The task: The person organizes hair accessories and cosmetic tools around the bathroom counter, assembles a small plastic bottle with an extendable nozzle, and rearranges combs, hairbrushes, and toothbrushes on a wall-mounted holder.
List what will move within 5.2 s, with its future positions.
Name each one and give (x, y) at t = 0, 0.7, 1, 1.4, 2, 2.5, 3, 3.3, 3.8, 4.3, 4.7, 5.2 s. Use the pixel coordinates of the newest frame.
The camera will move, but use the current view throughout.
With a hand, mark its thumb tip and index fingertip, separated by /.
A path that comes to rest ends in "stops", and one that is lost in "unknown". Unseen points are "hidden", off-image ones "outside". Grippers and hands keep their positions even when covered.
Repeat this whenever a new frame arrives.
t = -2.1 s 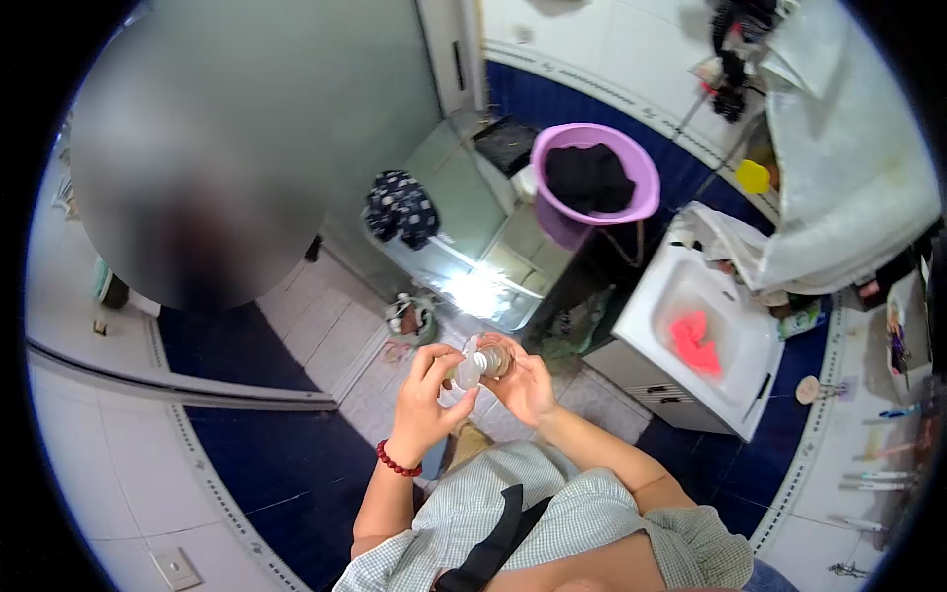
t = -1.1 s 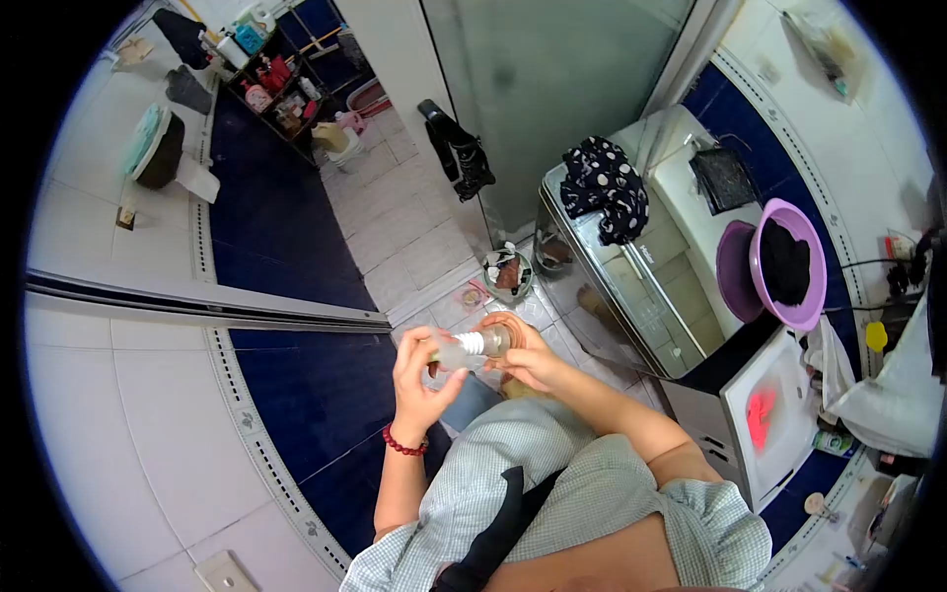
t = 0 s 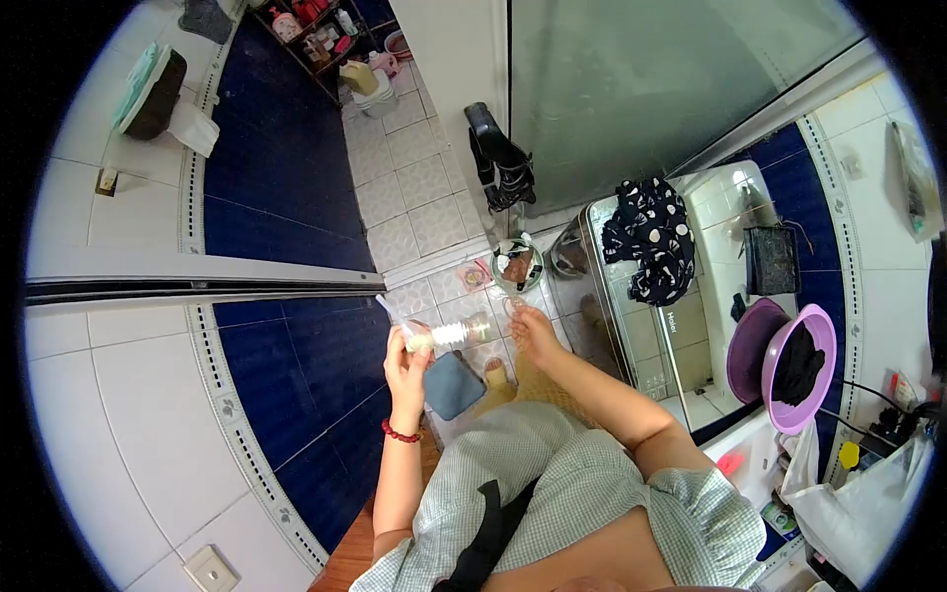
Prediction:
clear plastic bottle with white accordion nozzle: (453, 334) (436, 330) (466, 335) (551, 343) (615, 389) (610, 389) (593, 397) (623, 480) (685, 556) outside outside (703, 590)
translucent plastic spout cap: (402, 327) (385, 325) (423, 335) (464, 321) (498, 342) hidden hidden hidden hidden hidden hidden hidden
left hand: (426, 346)/(424, 335) (400, 341)/(408, 327) (432, 343)/(440, 334) (471, 346)/(485, 323) (502, 333)/(505, 336) (502, 323)/(502, 325) (512, 370)/(520, 355) (590, 469)/(612, 442) (672, 541)/(691, 530) outside outside/(750, 590) outside
right hand: (518, 317)/(517, 310) (490, 303)/(470, 301) (484, 351)/(482, 320) (565, 374)/(584, 338) (622, 410)/(626, 398) (617, 409)/(621, 400) (605, 427)/(618, 401) (620, 513)/(662, 484) (674, 576)/(700, 564) outside outside (720, 583)/(713, 584)

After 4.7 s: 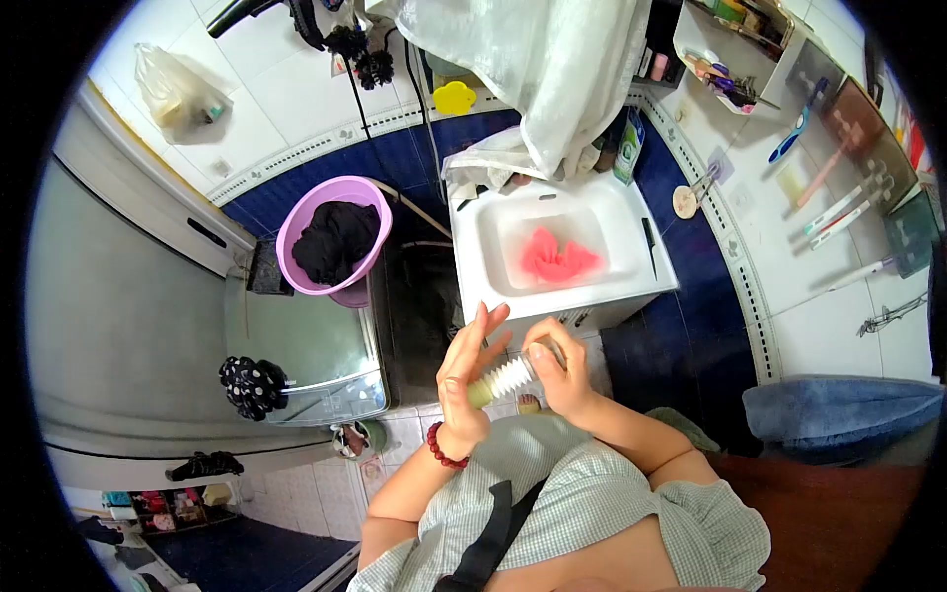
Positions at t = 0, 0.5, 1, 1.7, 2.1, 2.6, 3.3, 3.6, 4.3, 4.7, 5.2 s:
clear plastic bottle with white accordion nozzle: (507, 377) (527, 376) (499, 395) (519, 345) (545, 322) (531, 301) (498, 290) (479, 249) (528, 265) (498, 246) (291, 406)
left hand: (445, 383)/(481, 303) (485, 420)/(492, 299) (519, 424)/(500, 397) (475, 333)/(510, 349) (500, 308)/(517, 326) (489, 278)/(512, 299) (504, 244)/(523, 270) (445, 251)/(434, 237) (506, 273)/(490, 250) (475, 256)/(463, 241) (278, 431)/(279, 421)
right hand: (531, 346)/(529, 346) (528, 339)/(513, 361) (521, 343)/(502, 362) (543, 315)/(528, 329) (541, 318)/(560, 294) (527, 293)/(546, 268) (480, 274)/(501, 249) (495, 266)/(502, 218) (533, 287)/(545, 250) (565, 295)/(582, 245) (413, 364)/(397, 334)

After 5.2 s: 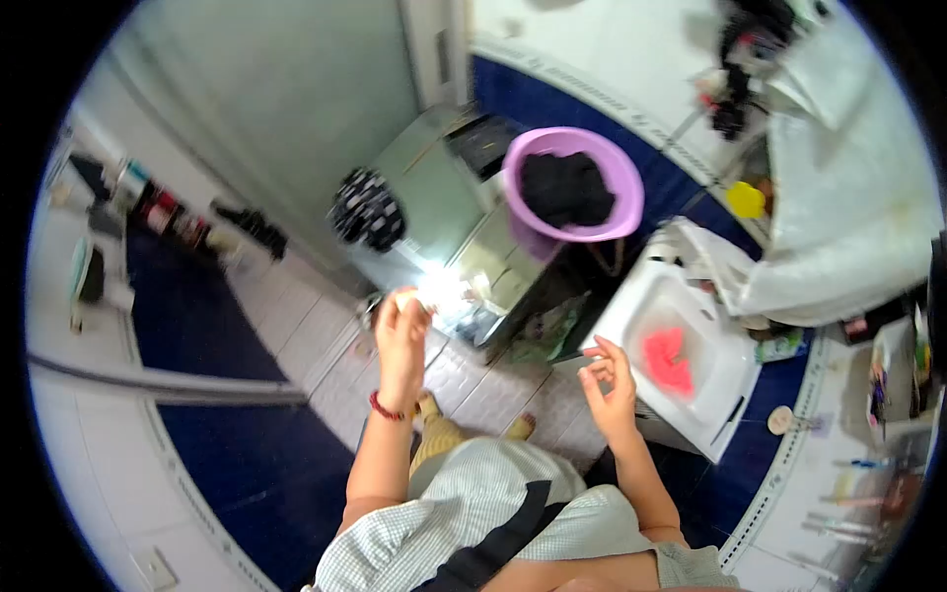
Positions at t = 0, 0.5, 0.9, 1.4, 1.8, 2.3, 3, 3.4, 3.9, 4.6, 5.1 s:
clear plastic bottle with white accordion nozzle: (441, 295) (324, 374) (332, 344) hidden hidden hidden hidden hidden hidden hidden hidden
left hand: (406, 302)/(411, 293) (317, 384)/(321, 384) (322, 349)/(330, 351) (337, 379)/(342, 382) (354, 349)/(358, 334) (601, 392)/(625, 383) (725, 424)/(731, 427) (778, 376)/(777, 403) (752, 386)/(750, 399) (763, 377)/(763, 386) (750, 367)/(751, 377)
right hand: (584, 371)/(597, 339) (345, 366)/(339, 341) (336, 380)/(338, 363) (348, 384)/(348, 368) (378, 379)/(378, 361) (641, 425)/(656, 411) (785, 475)/(813, 472) (755, 414)/(781, 408) unknown

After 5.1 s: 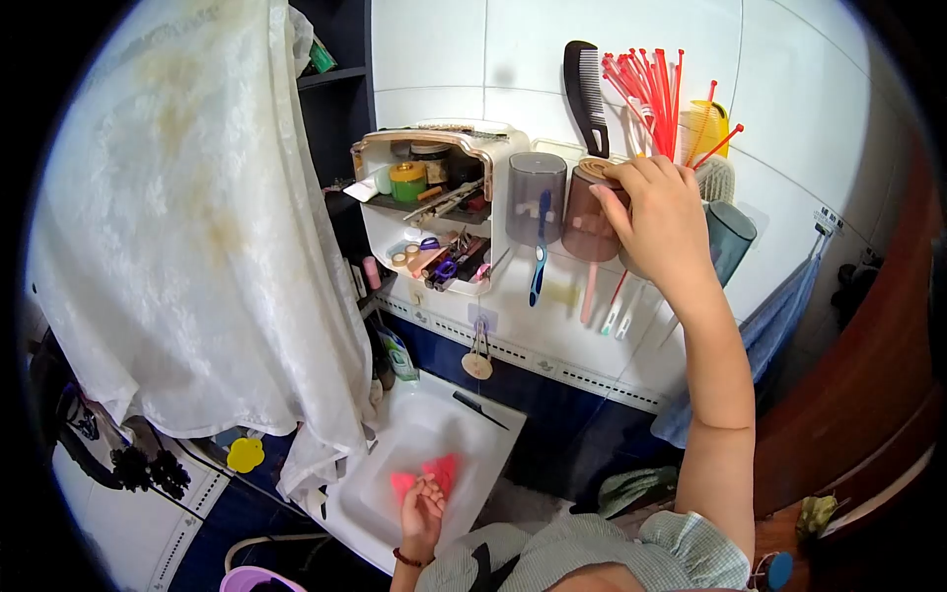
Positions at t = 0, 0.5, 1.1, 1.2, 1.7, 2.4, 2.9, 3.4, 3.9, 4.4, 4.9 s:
round beige spiral hair accessory: (598, 169) (621, 171) (511, 338) (504, 366) (471, 449) (442, 474) (425, 485) (430, 485) (434, 492) (430, 492) (446, 481)
yellow comb: (709, 130) (709, 130) (709, 130) (709, 130) (709, 130) (709, 130) (718, 131) hidden (566, 73) (570, 111) (570, 111)
left hand: (419, 483)/(429, 479) (428, 493)/(436, 488) (450, 474)/(456, 463) (461, 461)/(468, 449) (475, 450)/(478, 445) (445, 473)/(447, 477) (426, 481)/(430, 489) (427, 480)/(433, 487) (434, 490)/(439, 497) (429, 489)/(435, 493) (446, 478)/(450, 488)
right hand: (602, 193)/(615, 176) (617, 178)/(624, 172) (535, 340)/(524, 309) (527, 359)/(520, 329) (680, 246)/(702, 202) (690, 103)/(711, 92) (720, 131)/(714, 103) unknown

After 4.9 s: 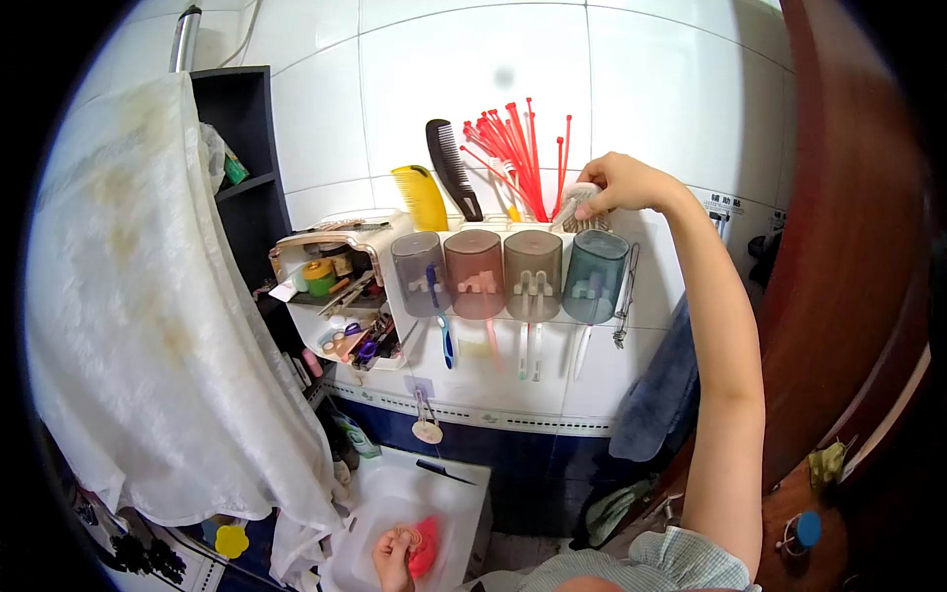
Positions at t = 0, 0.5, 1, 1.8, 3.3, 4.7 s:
round beige spiral hair accessory: (408, 537) (415, 543) (417, 555) (418, 553) hidden (403, 505)
white hairbrush: (583, 207) (610, 18) (424, 153) (435, 203) stops
left hand: (404, 533)/(411, 542) (411, 538)/(415, 544) (415, 553)/(419, 559) (417, 550)/(418, 555) (427, 551)/(419, 538) (412, 519)/(402, 512)
right hand: (583, 215)/(583, 196) outside (419, 134)/(422, 129) outside (320, 523)/(225, 501) (615, 217)/(614, 210)

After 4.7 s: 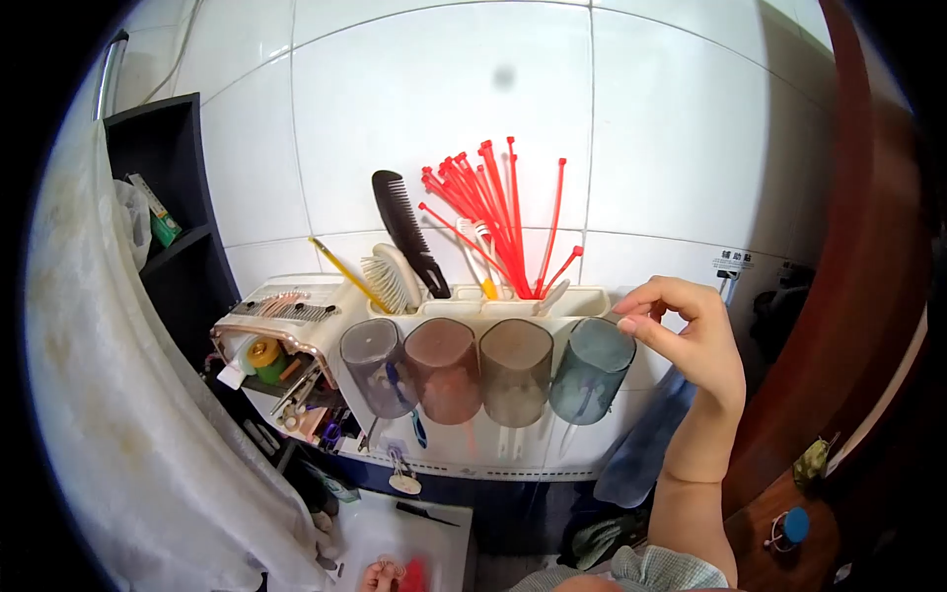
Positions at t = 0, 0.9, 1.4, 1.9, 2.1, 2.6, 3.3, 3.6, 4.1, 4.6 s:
round beige spiral hair accessory: (391, 568) (370, 578) (376, 584) (379, 588) (384, 586) outside outside outside hidden hidden
yellow toothbrush and white tongue scraper: (479, 263) (479, 263) (477, 261) (496, 232) (490, 187) (487, 187) outside outside outside outside
bunch of red zip ties: (488, 215) (521, 189) (504, 198) (519, 229) stops
left hand: (401, 580)/(391, 576) (365, 577)/(369, 577) (375, 584)/(375, 578) (373, 584)/(378, 586) (378, 583)/(383, 585) outside outside outside outside outside
right hand: (626, 323)/(623, 309) (514, 269)/(528, 266) (466, 282)/(489, 288) (480, 217)/(503, 234) (478, 153)/(505, 172) (486, 119)/(483, 130) outside outside outside outside

